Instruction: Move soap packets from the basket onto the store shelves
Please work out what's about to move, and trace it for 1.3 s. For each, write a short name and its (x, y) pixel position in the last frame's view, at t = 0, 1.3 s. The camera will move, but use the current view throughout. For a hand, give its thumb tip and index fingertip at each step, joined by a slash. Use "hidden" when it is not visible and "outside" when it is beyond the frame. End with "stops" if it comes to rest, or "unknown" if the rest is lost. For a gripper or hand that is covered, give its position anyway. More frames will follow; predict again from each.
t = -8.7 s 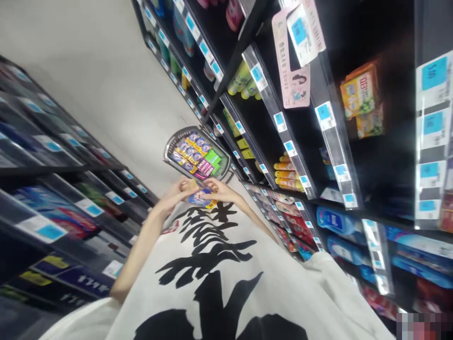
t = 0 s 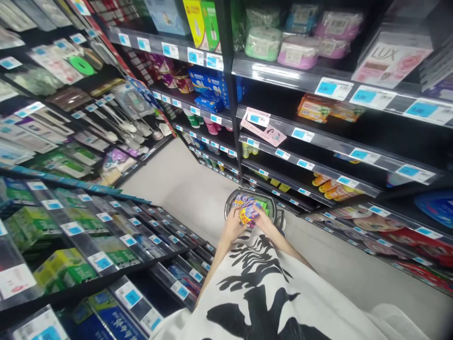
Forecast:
yellow and blue OMO soap packet: (248, 214) (257, 223)
left hand: (245, 225)/(244, 209) (256, 227)/(253, 219)

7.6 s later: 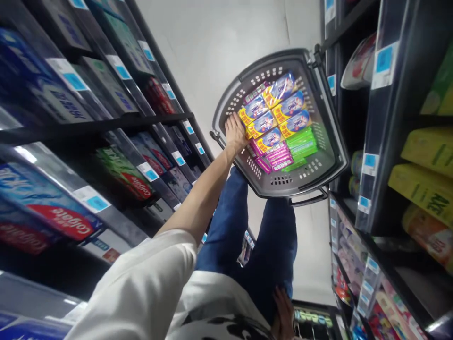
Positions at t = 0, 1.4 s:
pair of yellow and blue soap packets: (238, 127) (264, 226)
left hand: (250, 137)/(233, 115) (271, 239)/(265, 205)

